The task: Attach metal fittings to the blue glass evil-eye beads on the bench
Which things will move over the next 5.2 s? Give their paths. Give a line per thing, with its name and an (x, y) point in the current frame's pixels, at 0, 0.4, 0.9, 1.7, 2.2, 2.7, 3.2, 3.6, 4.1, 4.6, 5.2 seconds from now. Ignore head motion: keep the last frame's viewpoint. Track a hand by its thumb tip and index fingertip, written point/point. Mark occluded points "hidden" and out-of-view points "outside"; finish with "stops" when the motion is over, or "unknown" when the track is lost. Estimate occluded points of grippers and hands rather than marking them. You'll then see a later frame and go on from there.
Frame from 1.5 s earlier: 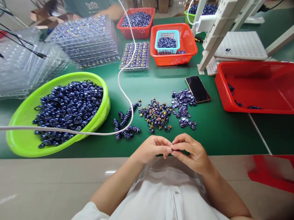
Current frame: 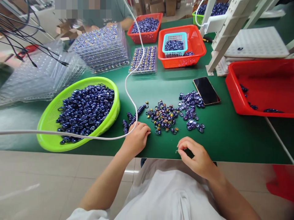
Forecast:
small blue bead with gold metal fitting: (177, 151) (178, 150) (177, 148) (181, 148) (181, 149) (181, 153) (182, 156) (183, 156) (183, 153) (183, 150) (178, 147)
small blue ring piece: hidden (157, 130) (177, 135) (178, 145) (178, 146) (177, 147) (178, 149) (179, 149) (178, 145) (178, 142) (177, 148)
left hand: (149, 131)/(151, 132) (156, 132)/(157, 131) (178, 139)/(179, 133) (180, 149)/(183, 144) (179, 149)/(183, 144) (178, 151)/(182, 146) (178, 152)/(183, 148) (180, 152)/(183, 148) (178, 151)/(184, 148) (178, 144)/(179, 139) (179, 145)/(179, 144)
right hand: (182, 150)/(182, 154) (182, 150)/(182, 153) (182, 152)/(179, 152) (182, 144)/(183, 148) (180, 144)/(182, 147) (179, 146)/(182, 149) (179, 148)/(183, 152) (180, 148)/(184, 152) (180, 149)/(184, 152) (180, 143)/(182, 146) (184, 149)/(182, 148)

